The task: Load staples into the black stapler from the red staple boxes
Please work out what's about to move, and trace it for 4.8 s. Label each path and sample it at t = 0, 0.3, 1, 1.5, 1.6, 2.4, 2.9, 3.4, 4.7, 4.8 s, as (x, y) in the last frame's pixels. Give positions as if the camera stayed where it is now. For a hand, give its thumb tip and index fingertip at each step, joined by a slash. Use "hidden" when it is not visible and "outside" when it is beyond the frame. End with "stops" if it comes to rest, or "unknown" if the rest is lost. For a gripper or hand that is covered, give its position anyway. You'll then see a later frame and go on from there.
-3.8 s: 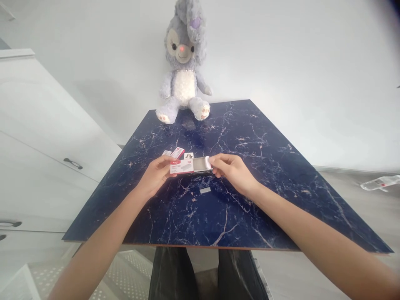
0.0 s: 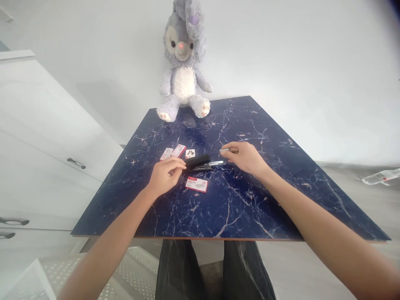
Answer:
black stapler: (199, 163) (199, 163) (198, 163) (192, 165) (188, 165) (214, 164) stops
red and white staple box: (166, 154) (166, 154) (166, 154) (166, 154) (166, 154) (171, 153) (177, 144) (208, 160) (213, 166) (213, 167)
red and white staple box: (179, 151) (179, 151) (179, 151) (179, 151) (179, 151) (179, 151) (179, 151) (203, 167) (209, 175) hidden
silver strip of staples: (224, 151) (217, 161) hidden hidden hidden hidden hidden hidden hidden hidden
left hand: (181, 168)/(187, 171) (180, 168)/(186, 171) (187, 172)/(187, 154) (190, 172)/(190, 158) (190, 171)/(190, 158) (173, 157)/(174, 145) (174, 153)/(176, 141) (199, 172)/(194, 160) (211, 179)/(209, 163) (210, 179)/(210, 157)
right hand: (222, 153)/(222, 151) (216, 164)/(214, 161) (216, 174)/(215, 151) (196, 181)/(200, 149) (193, 184)/(193, 152) (214, 158)/(212, 142) stops

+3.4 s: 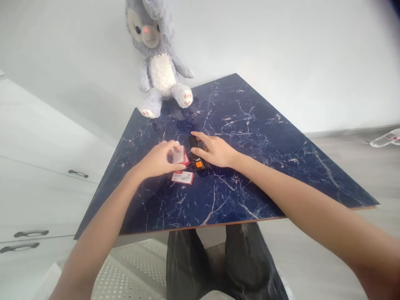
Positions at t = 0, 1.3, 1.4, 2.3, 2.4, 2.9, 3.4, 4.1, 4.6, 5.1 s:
red and white staple box: (182, 178) (182, 178) (182, 178) (184, 169) (188, 166) (182, 163) (184, 159) (188, 161) stops
red and white staple box: (179, 155) (187, 160) stops
red and white staple box: (185, 161) (192, 168) hidden hidden hidden hidden hidden hidden hidden hidden
left hand: (181, 167)/(175, 156) (194, 172)/(191, 156) (192, 172)/(191, 149) (188, 173)/(191, 145) (192, 170)/(190, 137) (188, 164)/(184, 152) (189, 169)/(180, 164) (191, 171)/(187, 159) (193, 170)/(188, 156) (193, 172)/(193, 154)

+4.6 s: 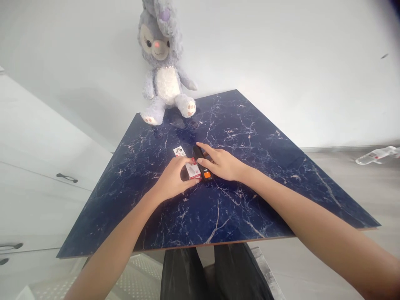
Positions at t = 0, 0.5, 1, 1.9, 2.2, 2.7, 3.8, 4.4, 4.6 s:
small white box with black picture: (179, 152) (179, 152) (179, 152) (179, 152) (179, 152) (179, 152) (178, 159) (187, 158) (188, 158)
left hand: (197, 181)/(193, 166) (197, 183)/(198, 164) (191, 181)/(195, 161) (196, 184)/(194, 155) (198, 181)/(193, 155) (197, 186)/(194, 154) (184, 165)/(184, 152) (183, 160)/(190, 155) (182, 163)/(188, 153)

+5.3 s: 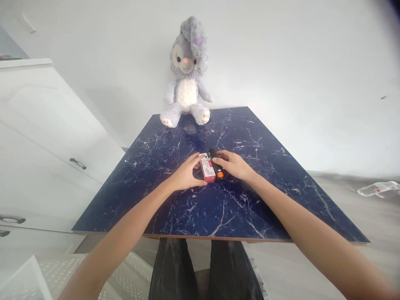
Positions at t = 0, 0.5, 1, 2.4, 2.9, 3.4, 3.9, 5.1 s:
black stapler: (216, 164) (250, 142) (271, 140) (270, 142) (270, 142) (270, 142) (269, 139) (236, 144)
red and white staple box: (208, 169) (246, 148) (264, 144) (261, 145) (261, 145) (261, 145) (259, 146) (229, 150)
red and white staple box: (210, 178) (248, 155) (265, 152) (262, 151) (262, 151) (262, 151) (258, 152) (230, 157)
red and white staple box: (211, 182) (248, 158) (264, 155) (261, 155) (261, 155) (261, 155) hidden (230, 161)
small white box with black picture: (204, 157) (242, 141) (255, 138) (251, 138) (251, 138) (251, 138) (252, 139) (222, 142)
left hand: (207, 184)/(205, 154) (244, 162)/(242, 138) (259, 148)/(255, 134) (198, 155)/(189, 162) (197, 156)/(187, 166) (211, 166)/(210, 162) (210, 164)/(211, 156) (187, 164)/(193, 161)
right hand: (214, 159)/(215, 155) (250, 138)/(252, 140) (291, 133)/(284, 134) (219, 155)/(231, 162) (217, 159)/(229, 165) (220, 155)/(221, 154) (258, 140)/(274, 133) (238, 146)/(239, 144)

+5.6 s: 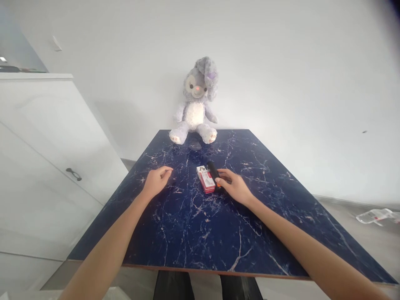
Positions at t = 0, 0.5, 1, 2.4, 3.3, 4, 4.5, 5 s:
black stapler: (214, 174) (165, 164) (160, 164) (163, 162) (162, 160) (159, 162) (159, 163) (156, 165)
red and white staple box: (207, 179) (159, 180) (153, 179) (153, 171) (152, 172) (150, 169) (150, 170) (147, 168)
red and white staple box: (209, 188) (161, 186) (159, 186) (152, 179) (153, 179) (150, 176) (150, 176) hidden
red and white staple box: (209, 192) (162, 190) (161, 189) (152, 182) hidden hidden hidden hidden
small white box with black picture: (202, 170) (156, 168) (153, 168) (155, 163) (154, 162) (152, 161) stops
left hand: (169, 172)/(171, 172) (152, 164)/(155, 163) (147, 168)/(147, 169) (149, 168)/(148, 168) (156, 184)/(151, 161) (154, 178)/(154, 166) (151, 177)/(154, 165) (155, 173)/(147, 161)
right hand: (217, 179)/(217, 172) (162, 168)/(166, 161) (163, 178)/(166, 178) (159, 179)/(158, 180) (159, 165)/(165, 163) (158, 168)/(162, 168) (157, 169)/(161, 165) (161, 156)/(158, 153)

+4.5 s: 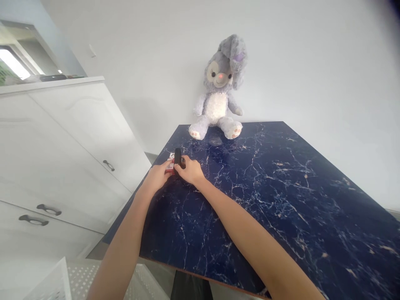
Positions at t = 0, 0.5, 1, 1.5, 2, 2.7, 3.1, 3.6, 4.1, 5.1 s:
black stapler: (178, 159) (175, 161) (183, 163) (183, 165) (183, 165) (186, 165) stops
red and white staple box: (170, 166) (167, 163) (168, 164) (168, 164) (166, 162) (166, 153) (168, 155) (169, 157) (174, 159) (178, 163)
left hand: (170, 173)/(173, 161) (175, 169)/(167, 156) (174, 168)/(168, 159) (173, 168)/(169, 164) (170, 165)/(167, 162) (162, 157)/(164, 150) (166, 157)/(166, 153) (168, 158)/(168, 153) (170, 160)/(172, 153) (175, 164)/(177, 158)
right hand: (177, 165)/(180, 160) (181, 152)/(177, 148) (196, 143)/(187, 153) (202, 145)/(193, 153) (201, 161)/(195, 160) (209, 151)/(208, 148) (193, 142)/(194, 141) (182, 149)/(180, 149) (181, 151)/(185, 149) (190, 161)/(189, 155)

